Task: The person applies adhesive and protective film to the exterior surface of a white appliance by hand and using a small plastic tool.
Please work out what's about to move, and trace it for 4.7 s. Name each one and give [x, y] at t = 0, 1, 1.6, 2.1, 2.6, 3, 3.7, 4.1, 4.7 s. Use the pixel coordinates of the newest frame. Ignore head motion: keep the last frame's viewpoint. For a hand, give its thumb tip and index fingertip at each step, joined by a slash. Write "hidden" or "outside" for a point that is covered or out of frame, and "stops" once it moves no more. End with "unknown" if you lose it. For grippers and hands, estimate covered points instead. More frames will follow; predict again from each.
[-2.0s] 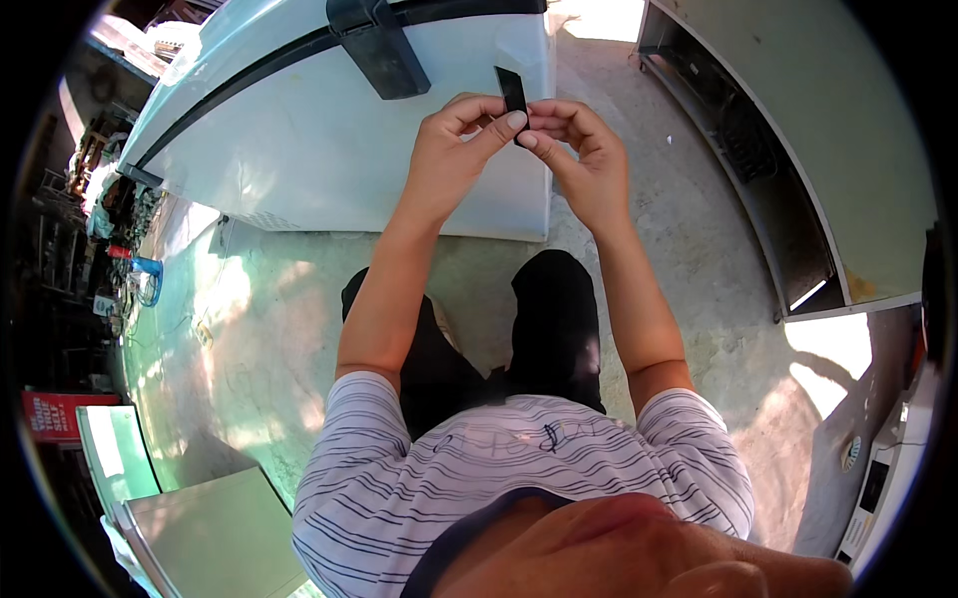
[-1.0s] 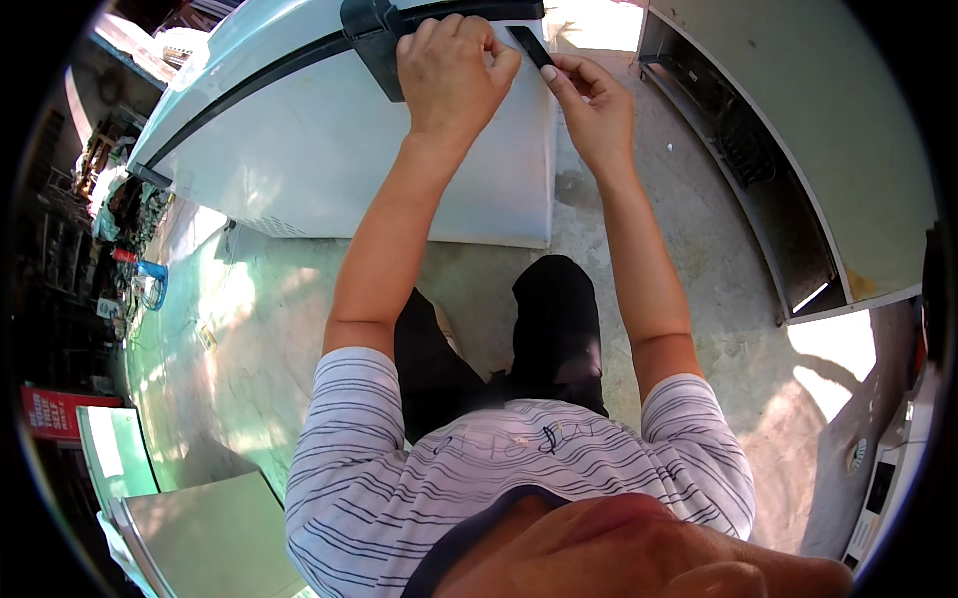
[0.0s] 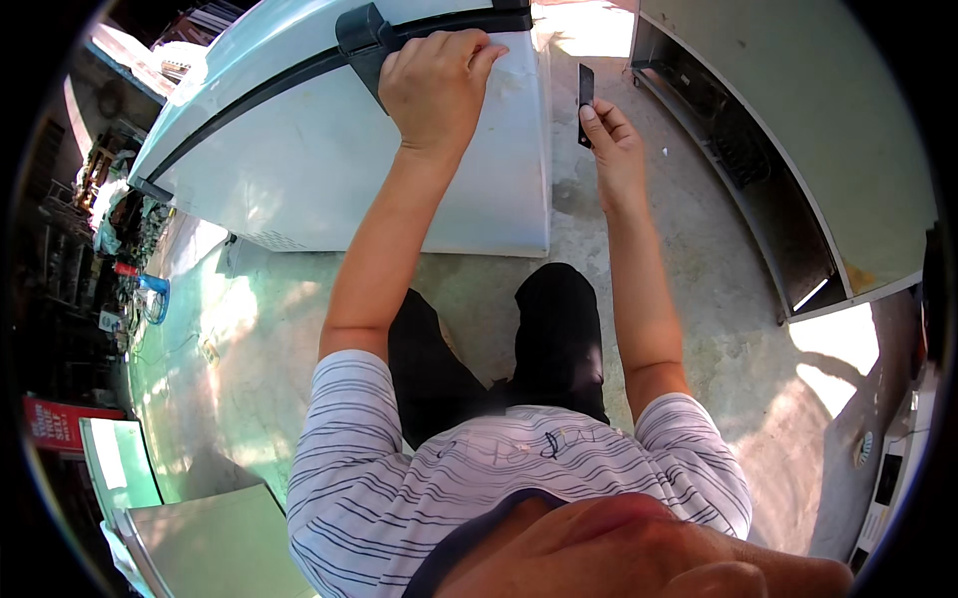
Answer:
black utility knife blade: [585, 103] [486, 166] [493, 168] [467, 167] [489, 167] stops
clear protective plastic film: hidden hidden [532, 47] [548, 45] [481, 47] [467, 79] [449, 70] [456, 81] [447, 115]
left hand: [501, 49]/[478, 45] [455, 68]/[451, 75] [518, 48]/[506, 42] [560, 56]/[544, 59] [485, 42]/[463, 70] [462, 79]/[460, 108] [435, 67]/[440, 51] [422, 80]/[442, 71] [454, 139]/[467, 130]
right hand: [582, 108]/[576, 104] [502, 172]/[499, 166] [503, 172]/[498, 169] [500, 171]/[495, 156] [503, 170]/[500, 166] [507, 170]/[502, 167] [514, 170]/[511, 167] stops

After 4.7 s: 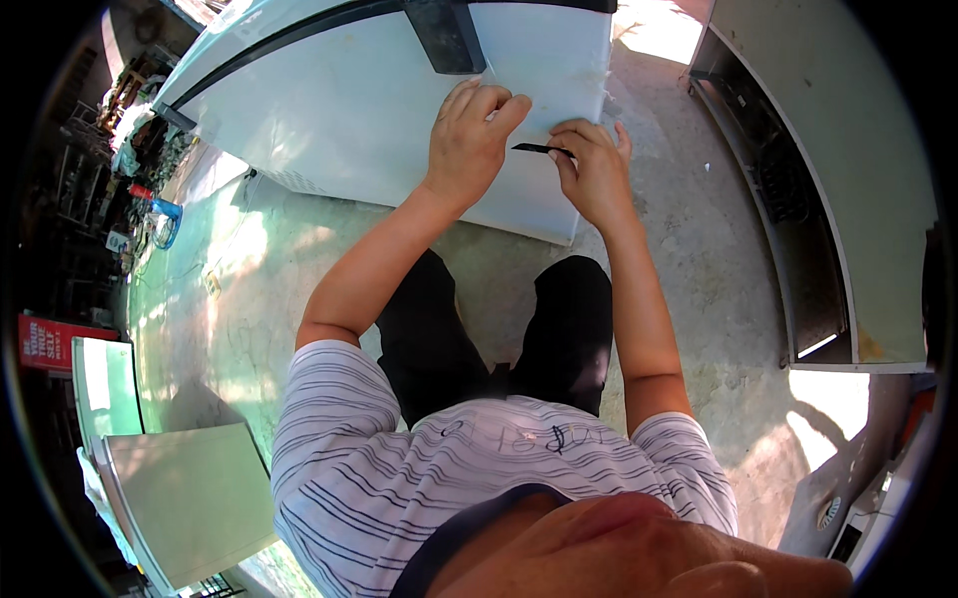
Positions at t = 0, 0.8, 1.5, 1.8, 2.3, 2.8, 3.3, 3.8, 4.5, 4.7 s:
black utility knife blade: [542, 148] [533, 172] [617, 176] [622, 147] [621, 94] [627, 97] [610, 138] [537, 157] [509, 167] [514, 159]
clear protective plastic film: [501, 84] [573, 78] [564, 128] [559, 163] [569, 152] [571, 155] [576, 151] [588, 97] [577, 82] [585, 93]
left hand: [504, 111]/[520, 104] [575, 95]/[574, 58] [554, 126]/[560, 118] [548, 159]/[553, 154] [556, 167]/[558, 152] [558, 170]/[560, 154] [569, 169]/[557, 137] [523, 142]/[532, 140] [496, 150]/[504, 145] [502, 138]/[508, 131]
right hand: [561, 154]/[557, 149] [555, 176]/[552, 171] [613, 182]/[608, 174] [621, 154]/[618, 148] [623, 100]/[624, 85] [626, 102]/[629, 84] [612, 150]/[610, 141] [595, 93]/[604, 87] [594, 74]/[594, 79] [608, 94]/[607, 100]

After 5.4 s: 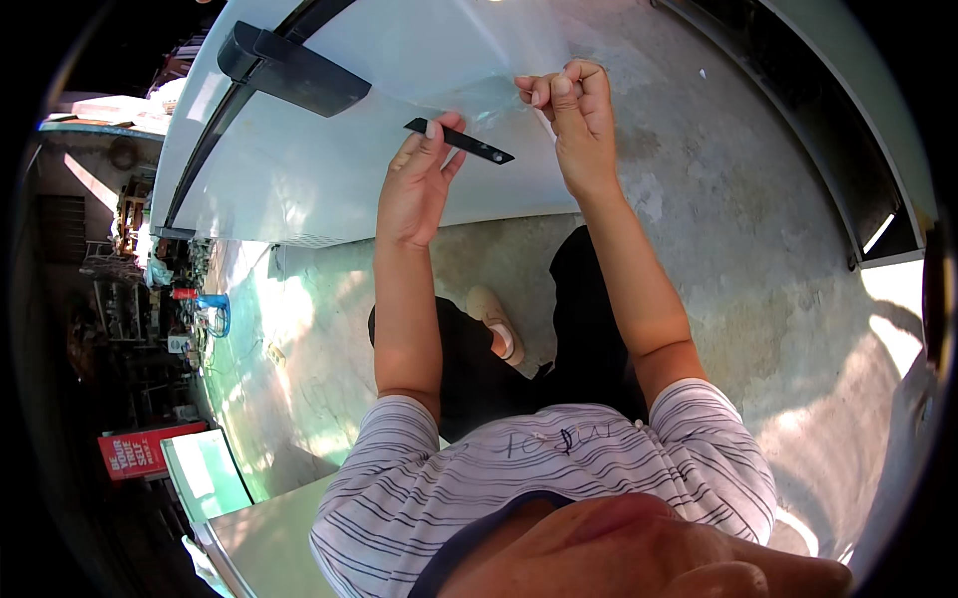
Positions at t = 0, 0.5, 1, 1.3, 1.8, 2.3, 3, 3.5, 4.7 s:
black utility knife blade: [460, 141] [457, 118] [473, 144] [481, 180] [501, 215] [512, 206] [504, 179] [514, 202] [505, 197]
clear protective plastic film: [494, 105] [478, 119] [481, 120] [493, 150] [505, 182] [478, 152] [497, 134] stops
left hand: [426, 123]/[449, 117] [430, 88]/[457, 92] [447, 119]/[470, 126] [458, 157]/[477, 164] [481, 196]/[498, 204] [503, 195]/[517, 205] [509, 178]/[517, 181] [516, 203]/[522, 205] [509, 198]/[518, 198]
right hand: [558, 78]/[558, 79] [537, 70]/[522, 82] [505, 89]/[510, 108] [515, 122]/[523, 145] [533, 160]/[545, 176] [476, 113]/[485, 105] [497, 98]/[505, 105] [497, 96]/[500, 97] [497, 98]/[501, 98]

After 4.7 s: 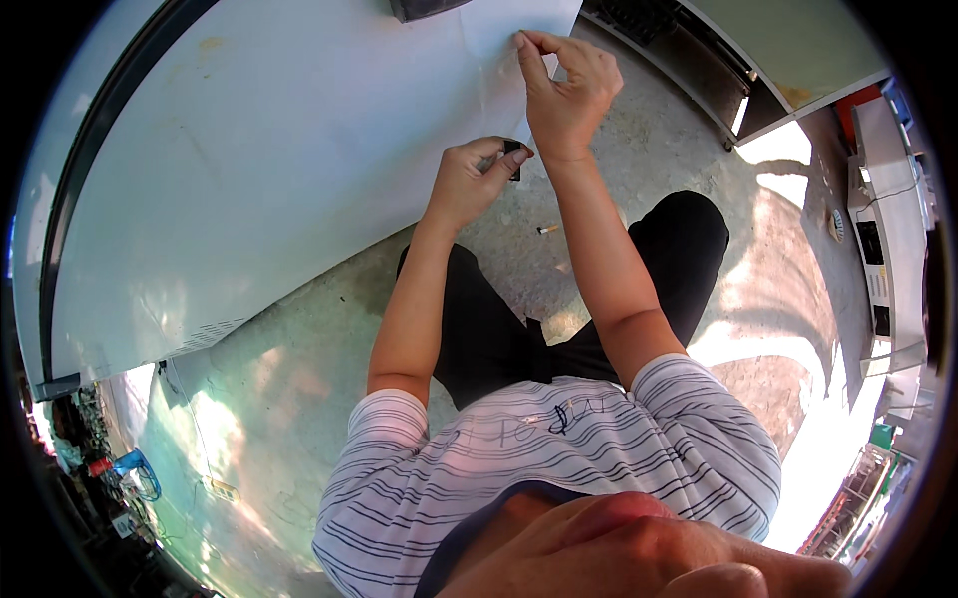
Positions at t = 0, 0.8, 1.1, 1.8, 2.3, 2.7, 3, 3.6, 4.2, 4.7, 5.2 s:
black utility knife blade: [513, 157] [512, 156] [511, 155] [505, 155] [463, 138] [482, 132] [487, 120] [516, 44] [514, 27] stops
clear protective plastic film: [506, 87] [511, 88] [508, 86] [515, 81] [512, 63] stops
left hand: [524, 155]/[524, 156] [522, 152]/[521, 154] [521, 151]/[520, 154] [516, 154]/[514, 156] [433, 131]/[458, 123] [459, 115]/[476, 111] [458, 103]/[455, 92] [490, 52]/[466, 51] [502, 35]/[472, 43] [502, 37]/[470, 45] [494, 36]/[464, 45]
right hand: [521, 46]/[529, 46] [535, 48]/[544, 49] [524, 42]/[533, 42] [561, 75]/[559, 79] [609, 107]/[596, 105] [523, 149]/[515, 131] [532, 127]/[534, 121] [543, 44]/[557, 39] [534, 26]/[558, 27] stops

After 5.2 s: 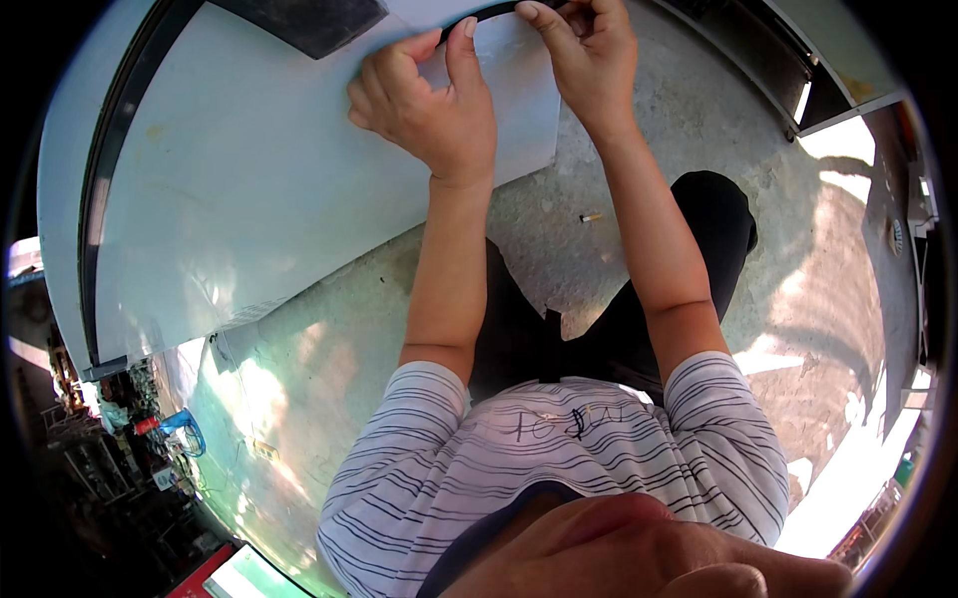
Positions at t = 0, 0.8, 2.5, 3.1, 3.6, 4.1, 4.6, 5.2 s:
black utility knife blade: [494, 10] [489, 10] [481, 20] [453, 28] [450, 28] [496, 20] [462, 120] [531, 84]
left hand: [471, 28]/[437, 44] [468, 27]/[433, 45] [464, 30]/[434, 46] [466, 26]/[438, 43] [461, 28]/[435, 44] [477, 37]/[440, 50] [426, 136]/[415, 137] [479, 83]/[482, 79]
right hand: [522, 7]/[552, 6] [522, 5]/[551, 6] [522, 9]/[550, 8] [528, 6]/[556, 6] [526, 4]/[554, 4] [532, 14]/[552, 13] [531, 39]/[534, 28] [535, 31]/[545, 65]

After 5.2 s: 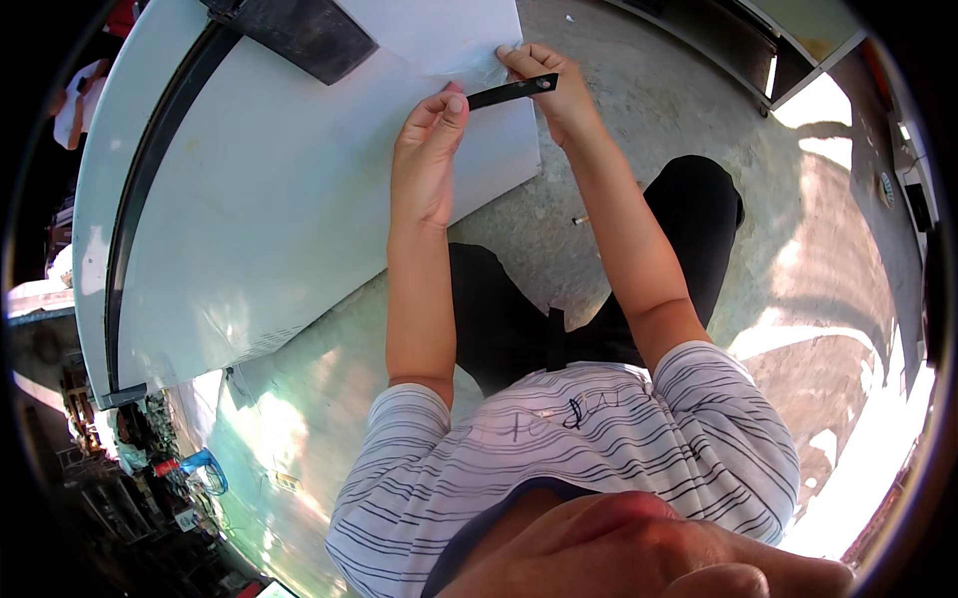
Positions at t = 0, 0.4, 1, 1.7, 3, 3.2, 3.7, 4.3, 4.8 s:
black utility knife blade: [500, 94] [547, 73] [529, 165] [573, 147] [511, 170] [519, 156] [545, 131] [562, 188] [580, 205]
clear protective plastic film: [485, 72] [518, 108] [498, 131] [533, 117] [511, 129] [523, 132] [547, 150] [547, 182] [546, 185]
left hand: [457, 99]/[459, 96] [512, 73]/[507, 74] [491, 160]/[495, 159] [529, 146]/[527, 143] [479, 174]/[484, 172] [489, 160]/[496, 152] [515, 134]/[527, 134] [536, 189]/[544, 186] [556, 203]/[556, 207]
right hand: [500, 50]/[513, 78] [515, 88]/[522, 105] [526, 136]/[533, 150] [503, 67]/[526, 88] [518, 93]/[542, 109] [524, 112]/[550, 126] [547, 160]/[570, 166] [571, 134]/[567, 149] [523, 142]/[536, 156]

